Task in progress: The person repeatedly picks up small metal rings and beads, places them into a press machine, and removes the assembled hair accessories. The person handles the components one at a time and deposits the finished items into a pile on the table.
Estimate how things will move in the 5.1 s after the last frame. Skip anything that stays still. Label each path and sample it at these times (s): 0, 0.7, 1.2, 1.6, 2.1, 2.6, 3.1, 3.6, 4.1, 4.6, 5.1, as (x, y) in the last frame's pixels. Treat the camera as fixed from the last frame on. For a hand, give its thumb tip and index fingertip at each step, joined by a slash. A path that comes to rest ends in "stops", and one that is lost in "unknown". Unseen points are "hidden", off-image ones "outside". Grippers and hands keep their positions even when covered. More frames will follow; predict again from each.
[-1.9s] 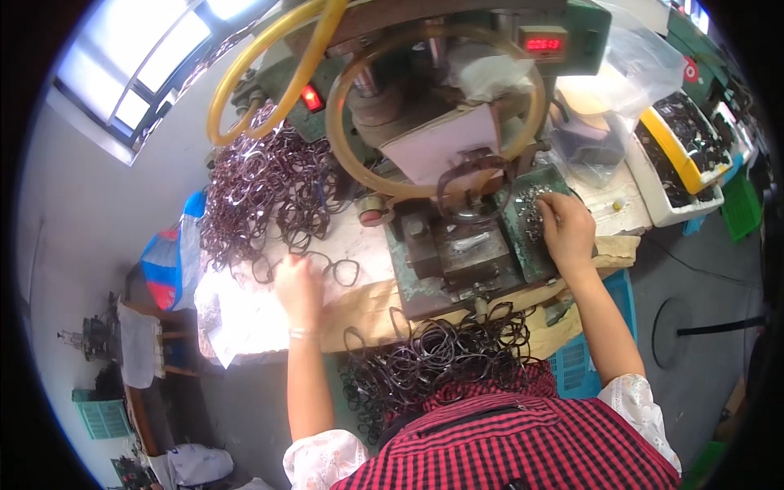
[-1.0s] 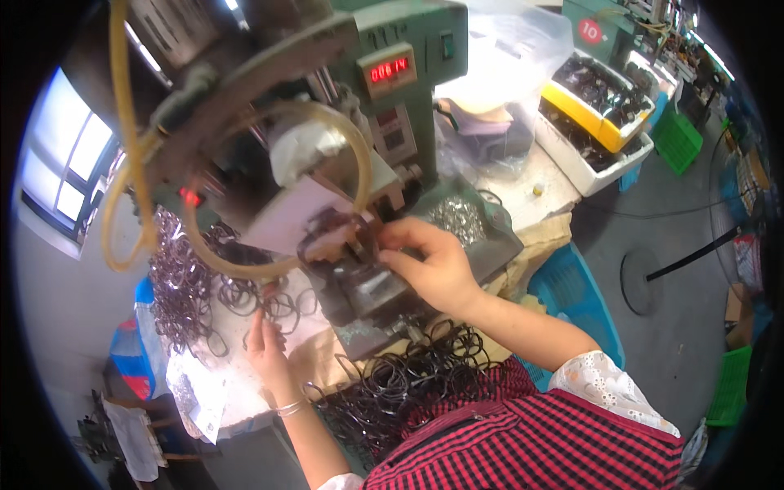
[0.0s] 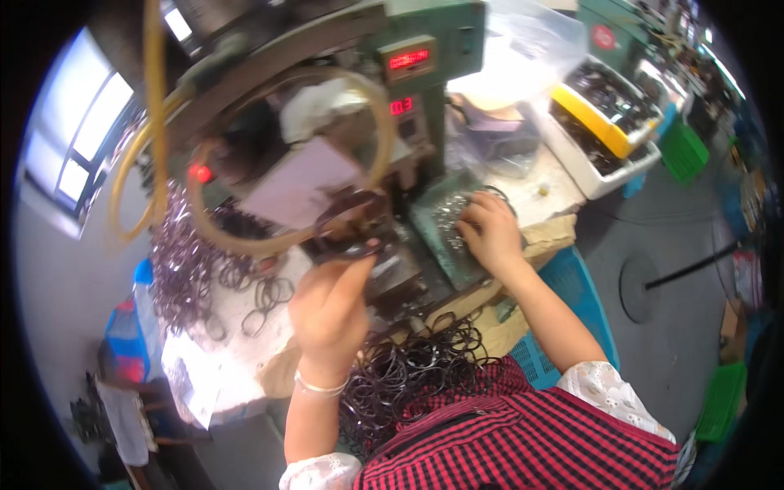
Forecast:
dark purple eyeglass frame: hidden (286, 293) (275, 307) (280, 304) (305, 281) (365, 219) (354, 222) (354, 222) (354, 222) hidden hidden
dark purple eyeglass frame: hidden hidden hidden hidden hidden hidden (264, 296) (271, 305) (271, 282) (288, 298) (338, 240)
left hand: (353, 277)/(366, 259) (298, 303)/(285, 284) (290, 318)/(277, 306) (275, 300)/(266, 290) (322, 303)/(331, 296) (365, 273)/(372, 256) (252, 288)/(253, 289) (280, 306)/(280, 300) (281, 293)/(278, 286) (310, 311)/(314, 297) (344, 279)/(360, 269)
right hand: (465, 224)/(469, 218) (452, 216)/(454, 211) (467, 249)/(462, 242) (386, 247)/(385, 220) (427, 241)/(421, 217) (470, 210)/(473, 205) (461, 221)/(461, 213) (508, 245)/(507, 237) (391, 244)/(389, 215) (455, 232)/(452, 211) (464, 219)/(466, 209)

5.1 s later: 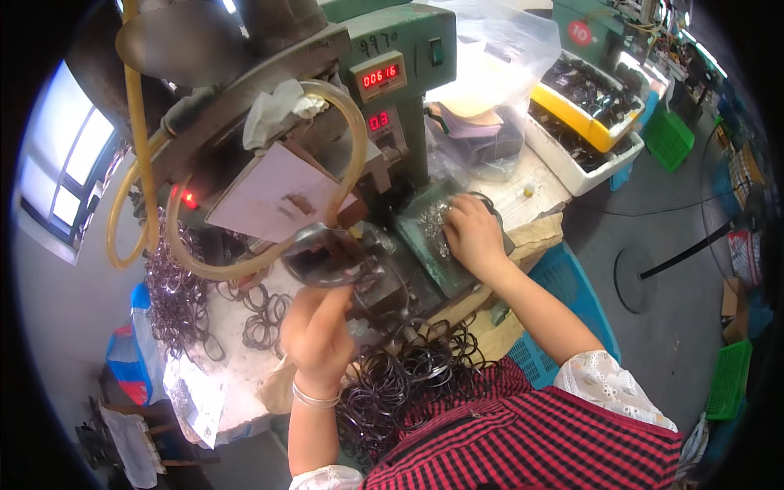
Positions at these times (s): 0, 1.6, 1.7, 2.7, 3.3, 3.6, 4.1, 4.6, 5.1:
dark purple eyeglass frame: (325, 256) (378, 228) (378, 228) (335, 262) hidden hidden hidden hidden hidden
dark purple eyeglass frame: hidden hidden hidden (237, 319) (327, 255) (330, 243) stops
left hand: (331, 294)/(344, 284) (220, 325)/(219, 319) (224, 316)/(224, 311) (228, 316)/(219, 301) (336, 292)/(344, 283) (341, 288)/(348, 273) (229, 328)/(228, 321) (243, 302)/(238, 300) (257, 315)/(248, 303)
right hand: (447, 225)/(448, 215) (440, 214)/(438, 208) (436, 218)/(433, 211) (365, 259)/(361, 233) (446, 233)/(447, 222) (422, 220)/(422, 217) (452, 216)/(452, 210) (493, 238)/(492, 231) (371, 256)/(369, 231)

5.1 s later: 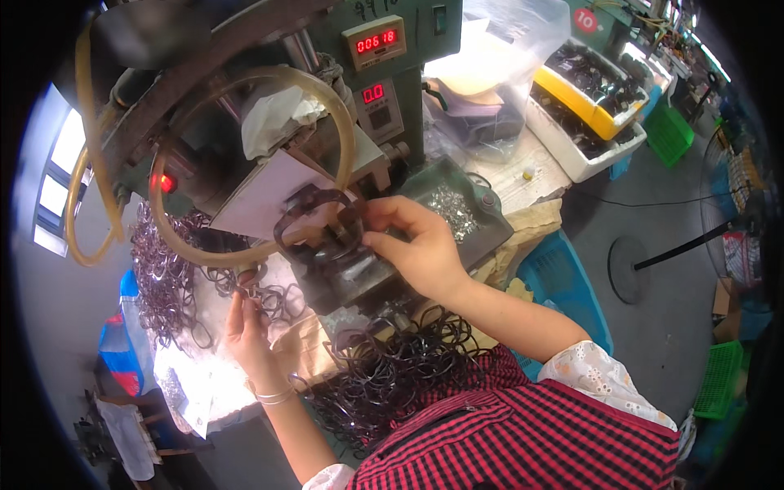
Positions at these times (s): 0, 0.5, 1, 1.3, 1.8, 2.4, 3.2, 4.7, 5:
dark purple eyeglass frame: (255, 300) (262, 308) (318, 237) (314, 230) (314, 230) (314, 230) hidden hidden hidden
dark purple eyeglass frame: hidden hidden hidden hidden (270, 293) (262, 299) (279, 304) (318, 230) (318, 230)
dark purple eyeglass frame: hidden hidden hidden hidden hidden hidden hidden (227, 316) (256, 315)
left hand: (246, 301)/(237, 288) (279, 327)/(283, 313) (323, 276)/(335, 262) (346, 301)/(327, 271) (264, 287)/(256, 282) (252, 289)/(254, 280) (289, 323)/(283, 311) (239, 325)/(231, 319) (267, 320)/(253, 316)
right hand: (365, 240)/(363, 213) (397, 235)/(389, 207) (440, 214)/(443, 207) (432, 201)/(427, 196) (435, 208)/(435, 199) (388, 230)/(379, 206) (408, 238)/(403, 214) (465, 237)/(460, 228) (369, 239)/(365, 216)

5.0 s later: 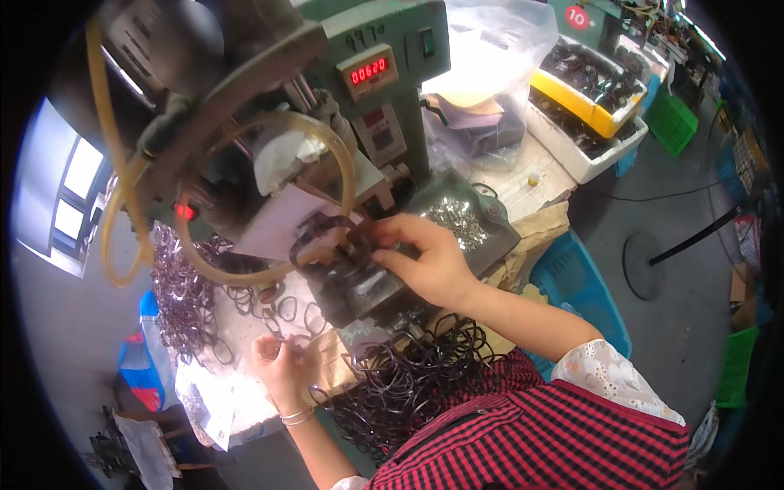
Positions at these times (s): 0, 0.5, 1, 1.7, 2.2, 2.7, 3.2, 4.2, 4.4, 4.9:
dark purple eyeglass frame: (274, 328) (219, 442) (329, 257) (329, 244) (329, 244) (329, 244) hidden hidden hidden hidden
dark purple eyeglass frame: hidden hidden hidden hidden hidden (242, 296) (228, 351) (225, 347) (222, 310) (264, 325)
left hand: (285, 333)/(271, 329) (243, 407)/(234, 390) (335, 291)/(346, 276) (273, 322)/(266, 298) (273, 311)/(277, 304) (248, 314)/(246, 309) (242, 365)/(219, 337) (252, 344)/(235, 322) (238, 317)/(221, 293) (299, 332)/(296, 315)
right hand: (378, 252)/(373, 230) (366, 273)/(357, 230) (453, 222)/(455, 214) (458, 217)/(454, 210) (515, 228)/(512, 221) (376, 253)/(372, 226) (362, 260)/(355, 220) (408, 236)/(402, 227) (364, 265)/(360, 238) (459, 251)/(456, 223)

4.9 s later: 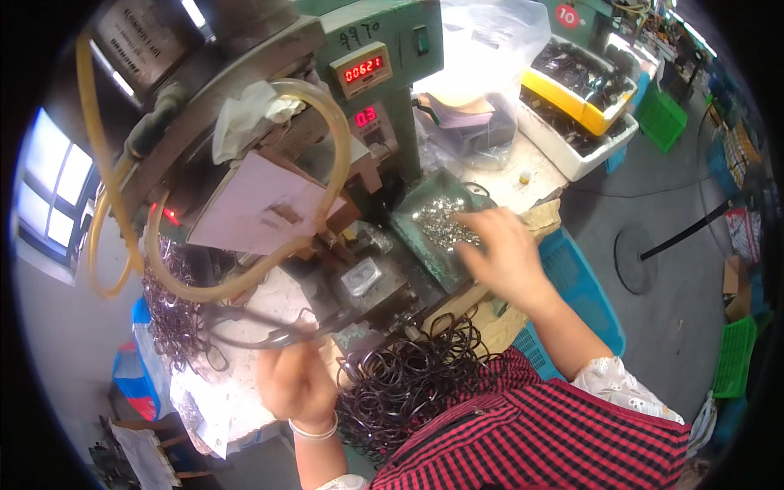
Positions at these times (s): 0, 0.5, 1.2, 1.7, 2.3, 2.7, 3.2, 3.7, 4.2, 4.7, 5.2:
dark purple eyeglass frame: (263, 328) (321, 259) (328, 249) (328, 249) (328, 249) hidden hidden hidden hidden hidden hidden
dark purple eyeglass frame: hidden hidden (224, 299) (252, 324) (262, 321) (264, 356) (327, 247) (327, 245) (327, 245) (327, 245) hidden
dark purple eyeglass frame: hidden hidden hidden hidden hidden hidden hidden hidden (235, 308) (268, 318) (242, 369)
left hand: (297, 335)/(294, 318) (339, 294)/(346, 278) (229, 293)/(226, 301) (263, 330)/(262, 328) (258, 322)/(247, 309) (277, 359)/(268, 349) (338, 289)/(348, 275) (229, 346)/(228, 337) (224, 303)/(226, 295) (257, 319)/(252, 310) (260, 367)/(247, 353)
right hand: (457, 251)/(454, 224) (443, 216)/(443, 210) (442, 211)/(443, 206) (501, 232)/(498, 222) (372, 258)/(365, 225) (391, 268)/(379, 236) (437, 229)/(432, 221) (462, 217)/(460, 209) (496, 226)/(494, 218) (374, 253)/(368, 228) (382, 263)/(369, 233)

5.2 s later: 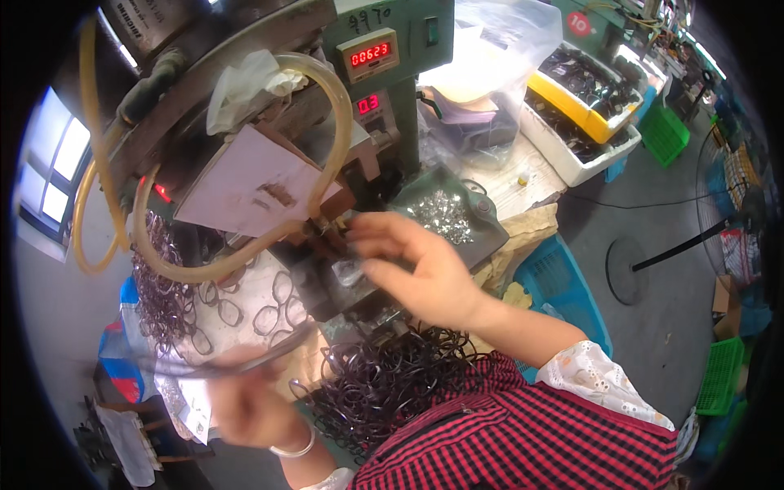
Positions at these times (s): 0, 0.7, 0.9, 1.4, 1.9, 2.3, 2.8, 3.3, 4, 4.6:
dark purple eyeglass frame: (227, 361) (338, 234) (356, 218) (324, 232) (324, 232) (324, 232) hidden hidden hidden hidden
dark purple eyeglass frame: hidden hidden hidden hidden (228, 335) (262, 309) (265, 346) (316, 237) (325, 232) (325, 232)
dark purple eyeglass frame: hidden hidden hidden hidden hidden hidden hidden hidden (205, 279) (231, 288)
left hand: (245, 359)/(232, 345) (333, 282)/(342, 269) (341, 286)/(345, 269) (199, 306)/(199, 304) (232, 340)/(228, 333) (252, 310)/(242, 299) (259, 348)/(246, 333) (329, 282)/(338, 267) (208, 291)/(208, 289) (233, 300)/(232, 287)
right hand: (374, 258)/(362, 226) (454, 205)/(454, 201) (456, 197)/(455, 191) (445, 214)/(442, 205) (490, 243)/(486, 234) (367, 248)/(361, 218) (372, 261)/(363, 221) (439, 216)/(441, 207) (449, 215)/(448, 206) (380, 244)/(372, 227)

